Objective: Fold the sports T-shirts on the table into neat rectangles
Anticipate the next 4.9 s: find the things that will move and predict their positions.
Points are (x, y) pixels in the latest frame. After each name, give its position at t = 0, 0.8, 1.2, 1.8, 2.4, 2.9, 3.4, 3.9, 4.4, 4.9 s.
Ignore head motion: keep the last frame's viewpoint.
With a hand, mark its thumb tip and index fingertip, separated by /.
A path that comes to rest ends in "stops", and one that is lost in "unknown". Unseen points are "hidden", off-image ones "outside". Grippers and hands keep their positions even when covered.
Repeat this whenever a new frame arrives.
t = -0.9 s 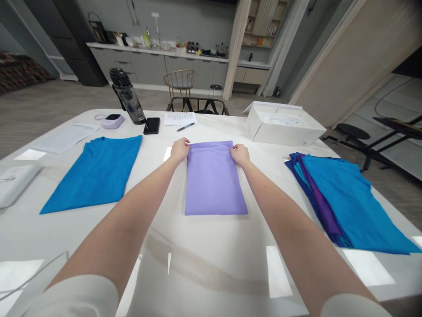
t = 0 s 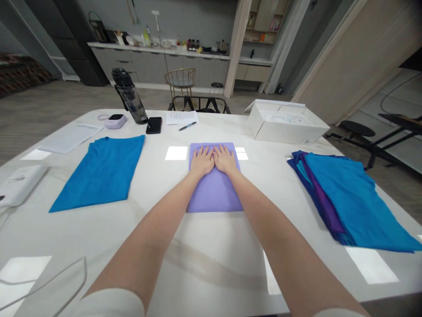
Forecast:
lavender T-shirt: (214, 177) (214, 177) (214, 177) (214, 177) (214, 177) (215, 179) (219, 193) (229, 204) (229, 206) (249, 206)
left hand: (213, 157)/(213, 150) (216, 161)/(213, 153) (223, 188)/(226, 176) (221, 193)/(220, 180) (218, 230)/(216, 204) (197, 224)/(200, 216) (204, 256)/(207, 242) (219, 251)/(221, 232) (220, 224)/(219, 205) (253, 219)/(246, 205)
right hand: (215, 154)/(215, 148) (218, 184)/(219, 172) (222, 186)/(220, 172) (223, 199)/(222, 186) (228, 220)/(227, 202) (241, 209)/(248, 215) (249, 228)/(255, 236) (262, 224)/(263, 204) (247, 215)/(244, 207) (288, 221)/(281, 213)

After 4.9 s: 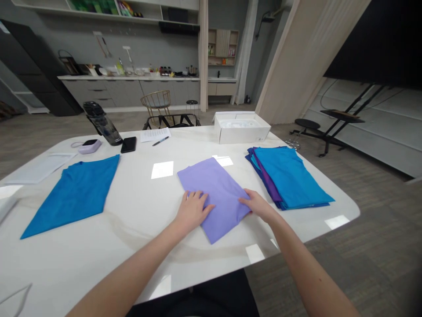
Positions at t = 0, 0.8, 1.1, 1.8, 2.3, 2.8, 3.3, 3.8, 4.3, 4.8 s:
lavender T-shirt: (214, 196) (226, 198) (256, 173) (284, 175) (272, 170) stops
blue T-shirt with chest logos: (76, 192) (76, 192) (76, 192) (76, 192) (76, 192) (76, 192) (85, 190) (85, 191) (111, 182) (167, 181)
left hand: (212, 203)/(209, 195) (219, 166)/(218, 163) (247, 142)/(247, 137) (276, 159)/(272, 152) (232, 168)/(234, 170) (143, 186)/(148, 182) (87, 180)/(81, 178) (85, 179)/(88, 181) (130, 176)/(136, 176) (188, 195)/(192, 199)
right hand: (239, 199)/(235, 195) (257, 201)/(253, 200) (288, 188)/(285, 186) (313, 185)/(313, 184) (265, 182)/(262, 182) (170, 200)/(169, 203) (169, 196)/(172, 195) (170, 193)/(172, 197) (170, 192)/(173, 196) (189, 176)/(191, 177)

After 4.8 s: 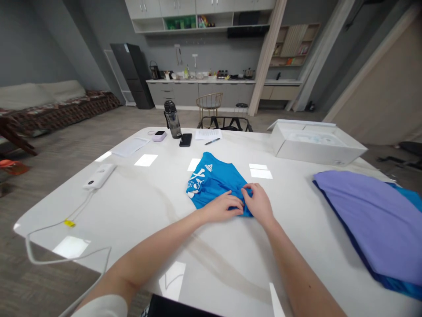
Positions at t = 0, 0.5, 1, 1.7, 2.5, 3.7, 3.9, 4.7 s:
blue T-shirt with chest logos: (216, 185) (226, 193) (232, 195) (239, 200) (233, 197) (233, 170) (233, 169) (223, 181)
left hand: (242, 211)/(244, 216) (228, 182)/(223, 174) (252, 189)/(246, 181) (234, 165)/(236, 166) (215, 171)/(215, 173) (195, 143)/(197, 142) (191, 137)/(193, 141) (203, 140)/(201, 143)
right hand: (243, 188)/(244, 189) (242, 207)/(241, 206) (228, 228)/(226, 225) (258, 196)/(255, 192) (279, 181)/(273, 180) (319, 142)/(313, 147) (325, 142)/(323, 150) (272, 146)/(273, 150)

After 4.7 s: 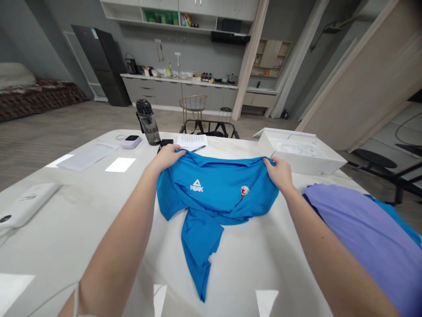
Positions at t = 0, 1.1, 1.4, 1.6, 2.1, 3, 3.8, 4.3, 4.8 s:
left hand: (186, 151)/(184, 154) (201, 168)/(198, 161) unknown
right hand: (264, 158)/(264, 162) (259, 173)/(267, 175) (257, 180)/(265, 184) (270, 167)/(267, 172) unknown

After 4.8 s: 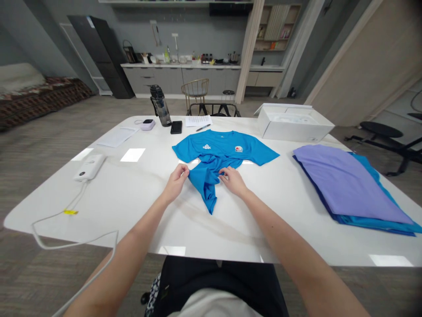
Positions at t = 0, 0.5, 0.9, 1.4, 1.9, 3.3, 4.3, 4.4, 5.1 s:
blue T-shirt with chest logos: (216, 160) (215, 164) (218, 168) (219, 173) (218, 180) (221, 188) stops
left hand: (188, 170)/(188, 173) (191, 195)/(196, 186) (181, 199)/(183, 197) (194, 219)/(206, 212) (167, 221)/(173, 213) (213, 201)/(210, 187) (178, 145)/(173, 145) (177, 147)/(172, 146) (171, 135)/(170, 135)
right hand: (222, 175)/(219, 174) (211, 192)/(210, 185) (227, 196)/(228, 196) (223, 216)/(214, 212) (262, 227)/(256, 226) (243, 207)/(243, 192) (248, 144)/(253, 144) (250, 142)/(253, 143) (256, 144)/(258, 142)

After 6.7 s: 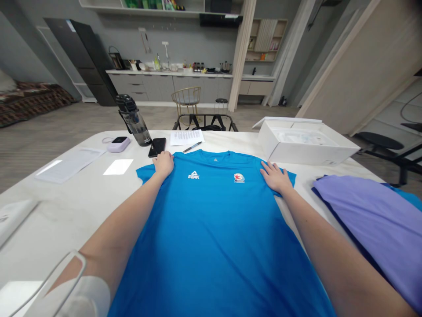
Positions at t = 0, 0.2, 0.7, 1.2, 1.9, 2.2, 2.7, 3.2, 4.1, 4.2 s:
blue T-shirt with chest logos: (217, 224) (218, 224) (220, 221) (219, 218) (219, 228) (218, 235) (218, 235) (216, 228) (214, 218) (214, 217)
left hand: (172, 156)/(171, 157) (179, 160)/(178, 156) (200, 152)/(197, 153) (203, 151)/(198, 152) (212, 191)/(208, 177) (212, 191)/(208, 177) (212, 191)/(208, 178) (212, 191)/(208, 178) (232, 151)/(232, 148) (232, 151)/(232, 149)

